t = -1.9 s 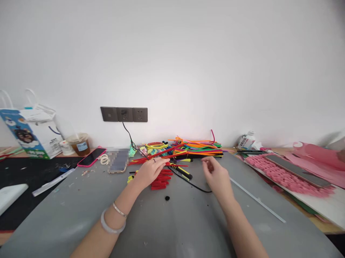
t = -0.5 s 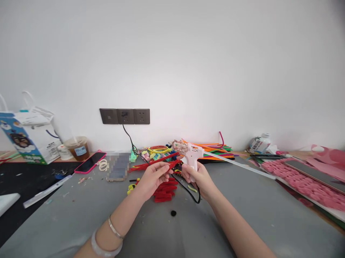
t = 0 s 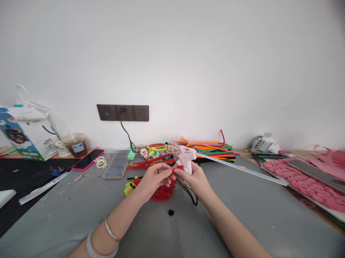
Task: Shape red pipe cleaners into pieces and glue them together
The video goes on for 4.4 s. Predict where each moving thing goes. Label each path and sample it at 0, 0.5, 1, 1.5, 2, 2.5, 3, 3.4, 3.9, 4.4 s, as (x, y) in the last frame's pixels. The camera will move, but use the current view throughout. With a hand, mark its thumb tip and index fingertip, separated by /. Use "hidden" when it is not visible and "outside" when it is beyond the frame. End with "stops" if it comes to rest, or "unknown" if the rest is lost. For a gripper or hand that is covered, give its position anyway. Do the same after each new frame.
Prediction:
pink hot glue gun: (184, 155) (185, 155) (187, 155) (194, 154) (184, 159) (180, 160) (180, 160) (181, 159) (182, 159) (185, 158)
folded red pipe cleaner piece: (176, 170) (173, 168) (170, 169) (156, 156) (157, 157) (155, 158) (155, 158) (155, 158) stops
left hand: (174, 169)/(172, 172) (171, 171)/(172, 170) (172, 170)/(172, 169) (156, 157)/(154, 157) (154, 158)/(154, 157) (155, 159)/(156, 159) (155, 160)/(156, 159) (155, 159)/(155, 159) (155, 158)/(155, 158) (152, 156)/(153, 157)
right hand: (174, 168)/(174, 166) (175, 165)/(174, 159) (175, 166)/(176, 163) (186, 158)/(182, 159) (179, 165)/(176, 171) (176, 168)/(176, 174) (176, 168)/(176, 174) (176, 166)/(178, 174) (177, 166)/(180, 175) (178, 165)/(183, 174)

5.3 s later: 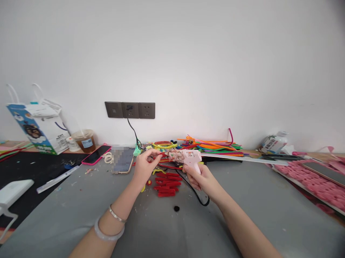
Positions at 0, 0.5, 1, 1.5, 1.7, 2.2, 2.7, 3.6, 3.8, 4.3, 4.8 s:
pink hot glue gun: (188, 158) (190, 157) (192, 156) (207, 154) (240, 167) (244, 183) (241, 184) (244, 186) stops
folded red pipe cleaner piece: (162, 154) (163, 154) (163, 152) (163, 152) (163, 152) (163, 152) (164, 153) (168, 156) (169, 158) stops
folded red pipe cleaner piece: hidden hidden hidden hidden hidden hidden hidden (192, 167) (191, 157) (191, 155) (186, 153)
right hand: (183, 165)/(189, 173) (185, 163)/(193, 174) (186, 163)/(194, 173) (200, 157)/(198, 164) (232, 166)/(224, 171) (231, 182)/(233, 185) (228, 185)/(239, 200) (191, 170)/(194, 172) (191, 157)/(188, 154) (193, 155)/(188, 152) (190, 152)/(191, 154)

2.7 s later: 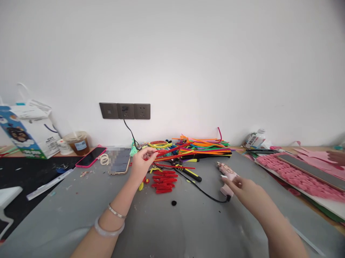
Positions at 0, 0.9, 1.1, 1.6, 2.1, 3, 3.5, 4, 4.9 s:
folded red pipe cleaner piece: (161, 152) (164, 155) (165, 156) (167, 156) (167, 157) (167, 158) (168, 158) (170, 162) (169, 162)
folded red pipe cleaner piece: hidden (187, 163) (186, 155) (186, 153) (182, 151) (173, 152) (183, 146) (180, 151) (173, 158)
left hand: (157, 153)/(157, 153) (160, 155)/(159, 155) (162, 157)/(162, 157) (162, 157)/(162, 157) (162, 157)/(163, 157) (164, 158)/(163, 158) (164, 158)/(163, 158) (167, 162)/(166, 162) (169, 161)/(165, 162)
right hand: (218, 178)/(228, 190) (186, 166)/(189, 168) (186, 154)/(183, 152) (187, 152)/(183, 150) (185, 150)/(186, 152) (177, 152)/(177, 154) (183, 149)/(187, 149) (181, 153)/(181, 155) (174, 160)/(176, 162)

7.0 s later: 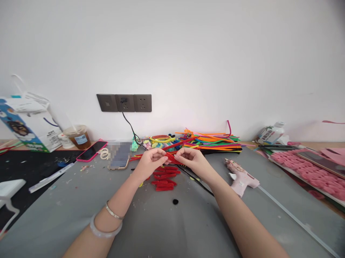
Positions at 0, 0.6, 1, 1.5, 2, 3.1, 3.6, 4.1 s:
right hand: (174, 156)/(177, 160) (174, 156)/(171, 156) (174, 156)/(170, 156) (174, 157)/(170, 157) (173, 157)/(170, 158) (175, 156)/(170, 158) (175, 156)/(171, 160) (172, 158)/(174, 149)

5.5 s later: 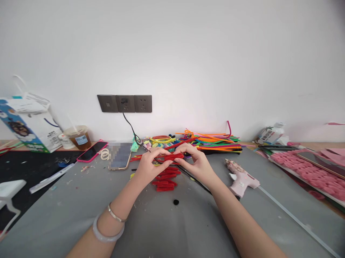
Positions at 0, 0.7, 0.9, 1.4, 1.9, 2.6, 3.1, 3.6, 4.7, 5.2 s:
pink hot glue gun: (243, 178) (243, 178) (243, 178) (243, 178) (243, 178) (243, 178) (243, 178) (243, 178) (243, 178) (259, 174)
folded red pipe cleaner piece: (174, 156) (174, 158) (174, 157) (174, 156) (175, 155) (175, 163) (174, 162) (172, 157) (175, 161) (174, 159)
left hand: (172, 161)/(170, 156) (169, 161)/(170, 161) (170, 160)/(170, 159) (168, 159)/(168, 158) (168, 159)/(168, 155) (174, 166)/(179, 161) (173, 165)/(174, 161) (172, 161)/(170, 157) stops
right hand: (175, 157)/(175, 156) (174, 159)/(175, 159) (175, 159)/(176, 157) (176, 158)/(177, 156) (178, 157)/(178, 156) (178, 164)/(177, 169) (179, 153)/(176, 159) (175, 161)/(175, 158) (232, 187)/(229, 186) (235, 185)/(243, 186)

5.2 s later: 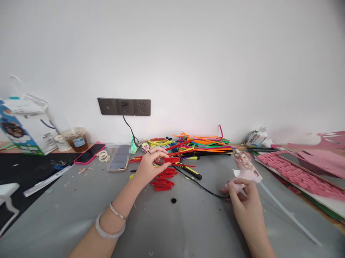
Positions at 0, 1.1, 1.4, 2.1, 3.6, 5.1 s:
pink hot glue gun: (246, 172) (200, 164) (198, 167) (195, 168) (199, 166) (199, 167)
right hand: (227, 182)/(234, 184) (198, 173)/(200, 186) (196, 173)/(192, 181) (194, 176)/(186, 180) (196, 173)/(194, 181) (197, 175)/(194, 182)

